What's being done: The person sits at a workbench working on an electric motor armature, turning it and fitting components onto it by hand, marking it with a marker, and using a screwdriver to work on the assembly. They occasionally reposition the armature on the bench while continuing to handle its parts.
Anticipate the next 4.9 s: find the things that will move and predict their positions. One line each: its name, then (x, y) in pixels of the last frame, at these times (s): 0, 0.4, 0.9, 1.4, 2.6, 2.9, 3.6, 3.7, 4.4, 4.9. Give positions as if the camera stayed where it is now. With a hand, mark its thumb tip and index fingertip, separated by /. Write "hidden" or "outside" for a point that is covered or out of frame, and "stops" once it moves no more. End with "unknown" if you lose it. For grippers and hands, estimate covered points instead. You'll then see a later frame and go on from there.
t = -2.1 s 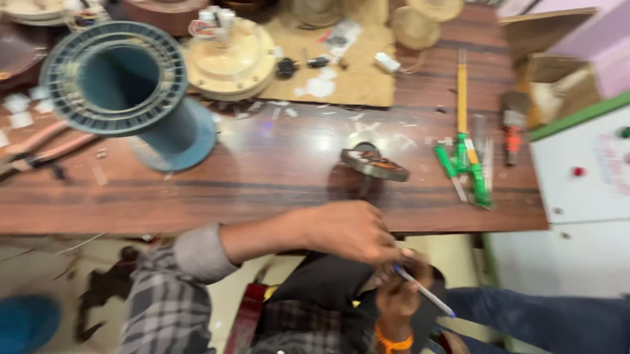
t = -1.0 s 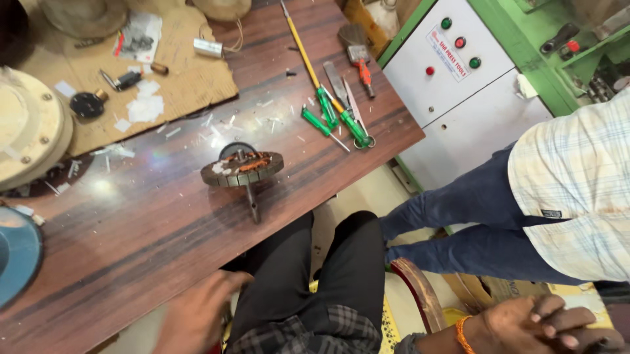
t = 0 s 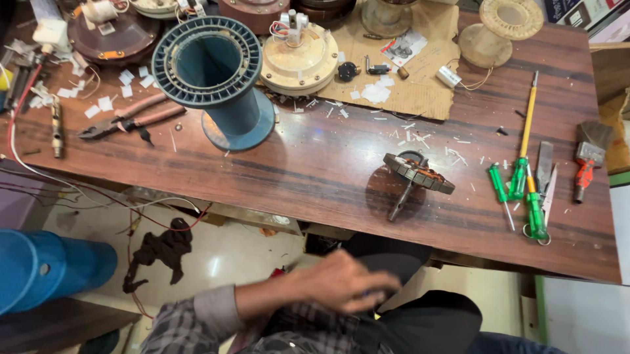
marker with blue cap: hidden hidden (452, 232) (464, 203) (463, 199) (532, 218) (383, 157) (376, 157) (354, 86) (337, 107)
left hand: (376, 300)/(393, 284) (396, 188)/(416, 158) (404, 188)/(421, 171) (411, 187)/(419, 172) (413, 190)/(421, 174) (374, 140)/(413, 147) (368, 134)/(385, 185) (370, 127)/(397, 176) (356, 97)/(360, 96) (331, 112)/(325, 91)
right hand: (548, 346)/(545, 336) outside (426, 213)/(440, 203) (429, 191)/(439, 187) (431, 196)/(438, 191) (497, 197)/(514, 198) (376, 161)/(384, 158) (368, 160)/(379, 153) (451, 210)/(448, 205) (503, 342)/(496, 343)

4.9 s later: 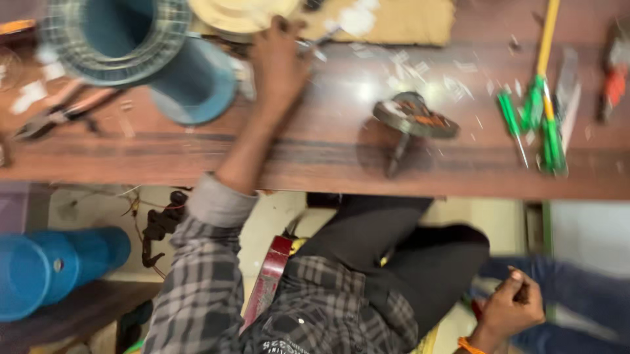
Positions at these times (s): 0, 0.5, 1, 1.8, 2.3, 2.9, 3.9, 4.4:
marker with blue cap: (313, 44) hidden hidden (305, 61) stops
left hand: (309, 51)/(298, 23) (325, 150)/(331, 143) (342, 237)/(345, 231) (372, 162)/(379, 151) (375, 168)/(376, 157) (393, 142)/(432, 91) (392, 114)/(439, 51) (371, 40)/outside
right hand: (517, 270)/(510, 271) outside (503, 339)/(499, 338) (510, 330)/(502, 324) (492, 291)/(484, 289) (482, 264)/(475, 260) (381, 187)/(380, 177) (386, 195)/(430, 176)

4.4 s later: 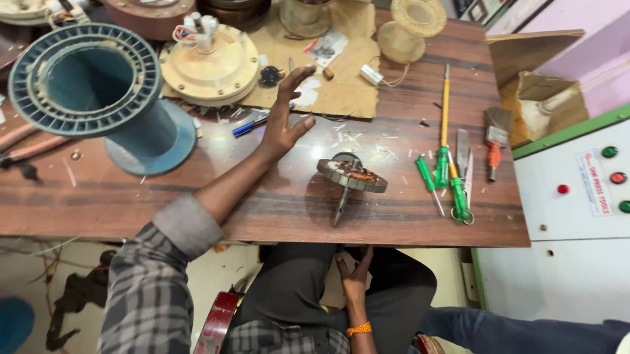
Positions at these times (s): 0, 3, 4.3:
left hand: (315, 114)/(302, 59) (384, 217)/(389, 185) (318, 246)/(318, 231)
right hand: (335, 249)/(374, 230) (390, 304)/(393, 299) (405, 326)/(406, 314)

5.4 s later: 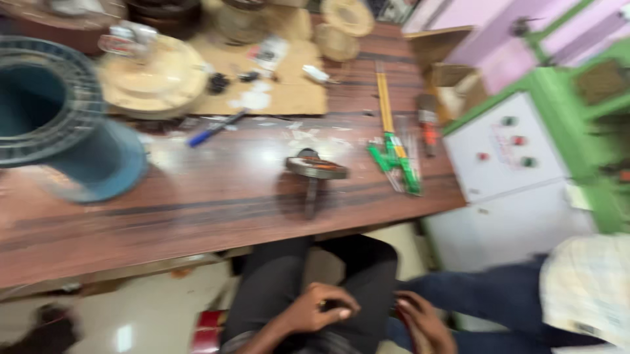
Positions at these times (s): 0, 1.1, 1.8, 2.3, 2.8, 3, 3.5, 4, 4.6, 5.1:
left hand: (351, 314)/(357, 310) (242, 237)/(272, 237) (267, 232)/(277, 230) (234, 250)/(264, 250) (241, 252)/(270, 251) (254, 248)/(280, 250) (261, 257)/(286, 258) (269, 256)/(292, 258) (295, 251)/(305, 256) outside
right hand: (394, 293)/(390, 289) (470, 270)/(445, 254) (484, 280)/(442, 261) (485, 289)/(453, 258) (386, 276)/(391, 258) (387, 277)/(392, 259) (386, 280)/(391, 262) (384, 285)/(391, 266) (385, 281)/(391, 262) (371, 287)/(376, 262)

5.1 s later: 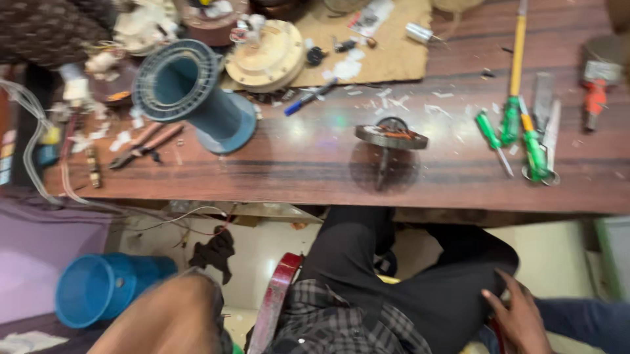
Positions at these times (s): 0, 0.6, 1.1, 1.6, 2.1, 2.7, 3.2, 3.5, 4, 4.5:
left hand: (271, 290)/(294, 311) (385, 219)/(394, 191) (379, 194)/(380, 183) (375, 181)/(377, 175) (375, 183)/(378, 175) (371, 187)/(374, 178) (371, 187)/(376, 177) (371, 189)/(375, 179) (359, 192)/(377, 181) (354, 186)/(380, 162)
right hand: (481, 289)/(498, 264) (503, 282)/(510, 265) (429, 165)/(434, 157) (422, 168)/(433, 158) (418, 169)/(425, 159) (406, 171)/(408, 157) (406, 169)/(409, 164) (403, 169)/(409, 166) (403, 167)/(404, 158) (400, 166)/(402, 158)

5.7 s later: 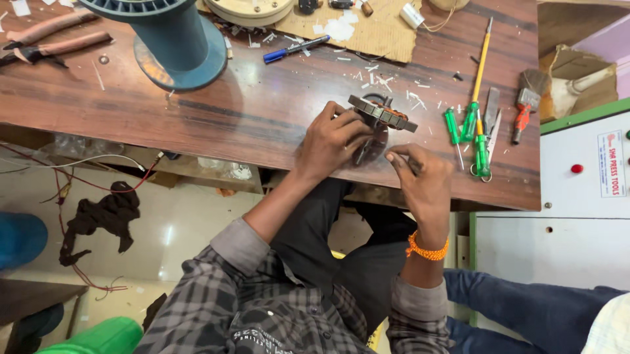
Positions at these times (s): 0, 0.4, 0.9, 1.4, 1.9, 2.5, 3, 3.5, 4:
left hand: (366, 141)/(368, 131) (374, 132)/(372, 131) (380, 119)/(378, 124) (382, 127)/(415, 84) (374, 126)/(395, 83) (368, 147)/(393, 121) (356, 133)/(380, 128) (353, 127)/(380, 122) (351, 131)/(370, 129)
right hand: (389, 154)/(395, 150) (396, 106)/(398, 104) (407, 84)/(414, 82) (412, 99)/(415, 99) (397, 137)/(398, 135) (383, 146)/(383, 141) (373, 145)/(379, 143) (366, 146)/(375, 139) (367, 149)/(372, 142)

